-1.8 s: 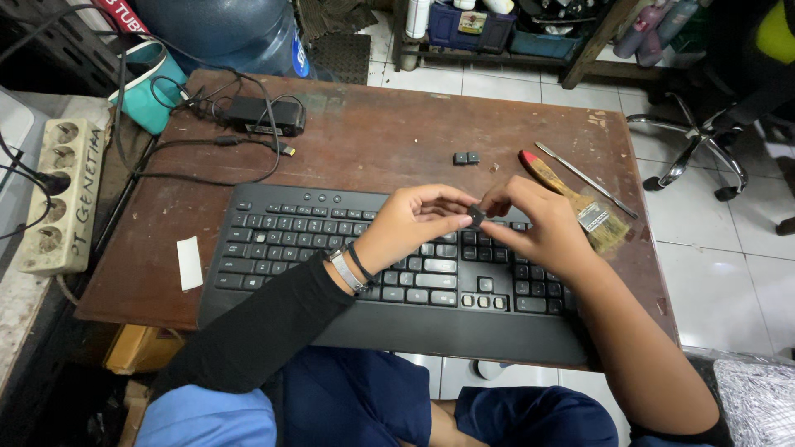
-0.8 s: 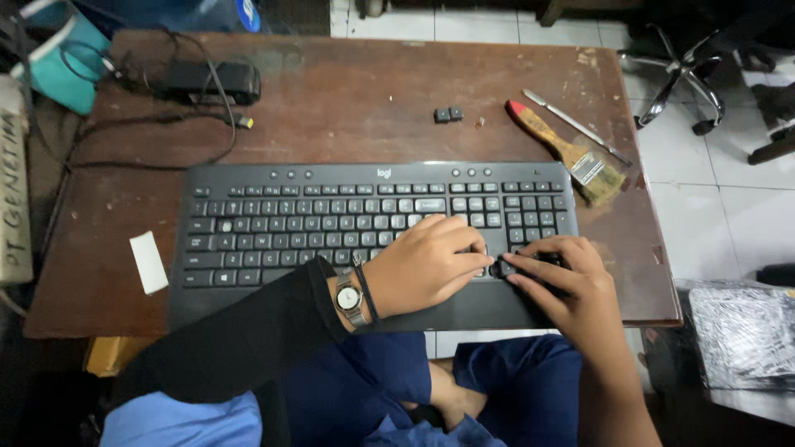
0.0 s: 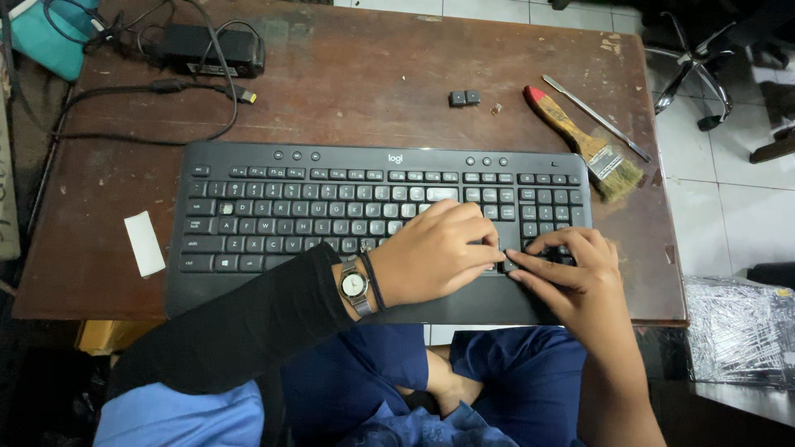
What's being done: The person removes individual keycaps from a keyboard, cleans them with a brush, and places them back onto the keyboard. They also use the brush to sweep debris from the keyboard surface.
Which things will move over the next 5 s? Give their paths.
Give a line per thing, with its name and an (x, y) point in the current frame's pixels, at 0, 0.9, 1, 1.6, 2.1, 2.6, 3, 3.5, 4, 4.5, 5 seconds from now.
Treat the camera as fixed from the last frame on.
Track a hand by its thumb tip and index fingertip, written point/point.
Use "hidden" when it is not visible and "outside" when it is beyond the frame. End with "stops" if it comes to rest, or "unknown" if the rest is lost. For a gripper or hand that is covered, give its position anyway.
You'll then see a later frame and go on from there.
black keycap: (472, 97) (472, 97) (472, 97) (472, 97) (472, 95) (493, 84) (493, 123) (481, 134) (487, 141) (502, 146) hidden
red-tipped wooden paintbrush: (584, 142) (584, 142) (584, 142) (584, 142) (560, 116) (602, 74) (721, 69) (652, 119) (650, 128) (645, 138) (599, 142)
left hand: (494, 264)/(490, 262) (503, 293)/(507, 262) (510, 264)/(526, 246) (463, 166)/(474, 143) (479, 114)/(476, 91) (493, 96)/(497, 78) (491, 141)/(496, 117) (487, 146)/(487, 134) (494, 154)/(489, 131) (500, 158)/(496, 141) (499, 151)/(484, 126)
right hand: (516, 274)/(511, 257) (520, 282)/(517, 266) (536, 291)/(516, 254) (599, 244)/(551, 233) (556, 118)/(578, 117) (589, 90)/(627, 73) (700, 54)/(773, 37) (607, 111)/(624, 111) (616, 127)/(618, 111) (615, 136)/(602, 120) (569, 137)/(561, 124)

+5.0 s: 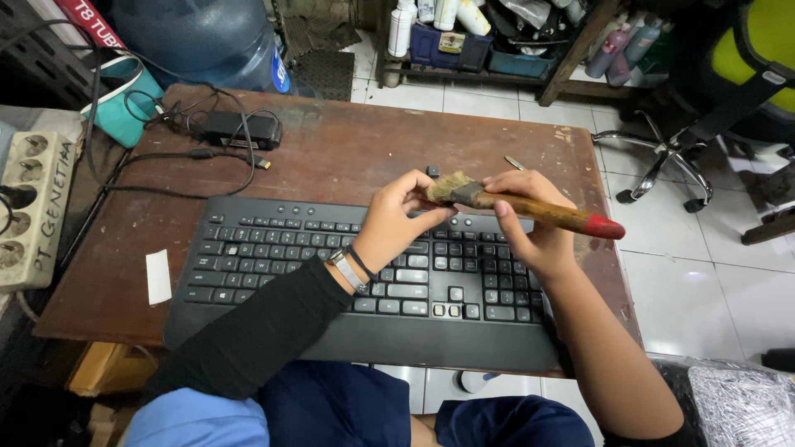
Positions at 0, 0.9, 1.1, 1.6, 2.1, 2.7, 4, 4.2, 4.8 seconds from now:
black keycap: hidden hidden hidden (441, 198) (453, 209) (453, 223) (442, 302) (442, 301) (432, 301)
red-tipped wooden paintbrush: (515, 205) (501, 220) (505, 208) (540, 184) (539, 211) stops
left hand: (452, 213)/(440, 193) (439, 208)/(440, 162) (439, 210)/(442, 164) (443, 209)/(442, 167) (452, 219)/(453, 170) (453, 236)/(456, 187) (431, 282)/(450, 265) (429, 277)/(443, 265) (430, 272)/(437, 261)
right hand: (494, 201)/(490, 192) (483, 220)/(471, 209) (488, 209)/(480, 198) (520, 177)/(516, 175) (533, 202)/(538, 196) (458, 235)/(459, 215) (466, 318)/(461, 309) (465, 314)/(459, 305) (448, 310)/(448, 302)

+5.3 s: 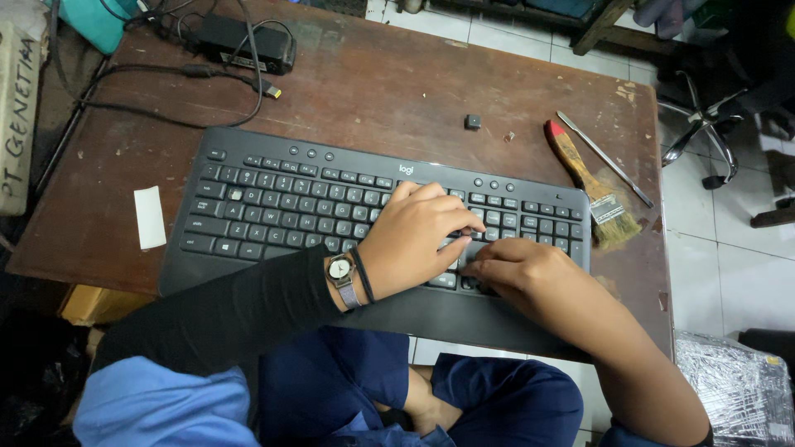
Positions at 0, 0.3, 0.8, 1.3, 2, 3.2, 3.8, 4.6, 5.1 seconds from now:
black keycap: (472, 279) (469, 282) (470, 281) (485, 286) stops
black keycap: (472, 122) (472, 122) (472, 122) (472, 122) (472, 122) (472, 122) (472, 122) (488, 158) (486, 153)
red-tipped wooden paintbrush: (593, 186) (593, 186) (593, 186) (593, 186) (593, 186) (593, 186) (593, 186) (587, 177) (610, 161)
left hand: (466, 241)/(476, 230) (467, 242)/(474, 234) (468, 240)/(470, 235) (472, 236)/(475, 237) (463, 193)/(470, 197) (444, 158)/(449, 154) (476, 125)/(473, 93) (482, 175)/(497, 150) (484, 168)/(499, 140)
right hand: (485, 280)/(477, 280) (481, 284)/(478, 283) (476, 295)/(472, 280) (491, 295)/(477, 282) (501, 292)/(487, 278) (494, 312)/(478, 297) (500, 322)/(498, 292) (588, 176)/(592, 172) (587, 171)/(615, 173)

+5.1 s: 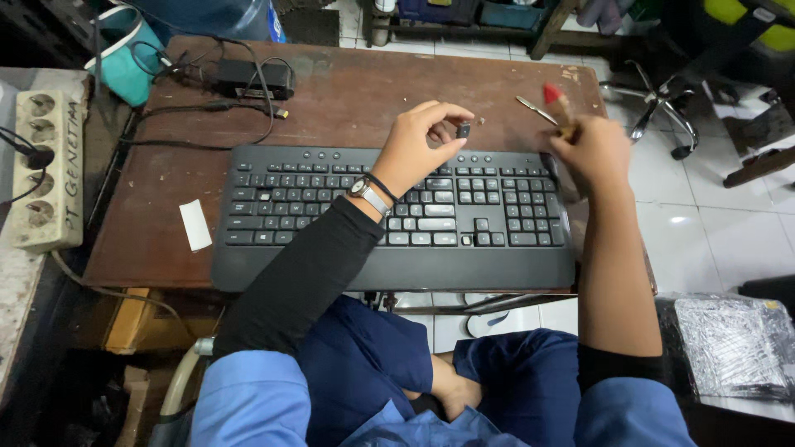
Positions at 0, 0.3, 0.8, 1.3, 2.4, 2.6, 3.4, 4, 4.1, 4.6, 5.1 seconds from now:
black keycap: (463, 130) (456, 126) (461, 126) (466, 126) (465, 150) (467, 167) (492, 207) (474, 227) (474, 233) stops
red-tipped wooden paintbrush: (566, 129) (602, 130) (526, 163) (544, 162) (584, 201) (601, 221) stops
left hand: (464, 143)/(471, 118) (460, 139)/(464, 116) (464, 150)/(471, 129) (464, 130)/(467, 113) (469, 137)/(472, 134) (467, 159)/(471, 153) (483, 209)/(491, 199) (472, 237)/(478, 221) (471, 243)/(475, 226) (455, 248)/(468, 214) (470, 265)/(478, 244)
right hand: (550, 141)/(573, 139) (623, 102)/(557, 106) (508, 132)/(497, 146) (527, 132)/(522, 142) (572, 189)/(582, 176) (554, 188)/(550, 181) (495, 215)/(502, 180) (482, 239)/(481, 220) (481, 247)/(482, 226) (481, 247)/(476, 234) (478, 248)/(479, 236)

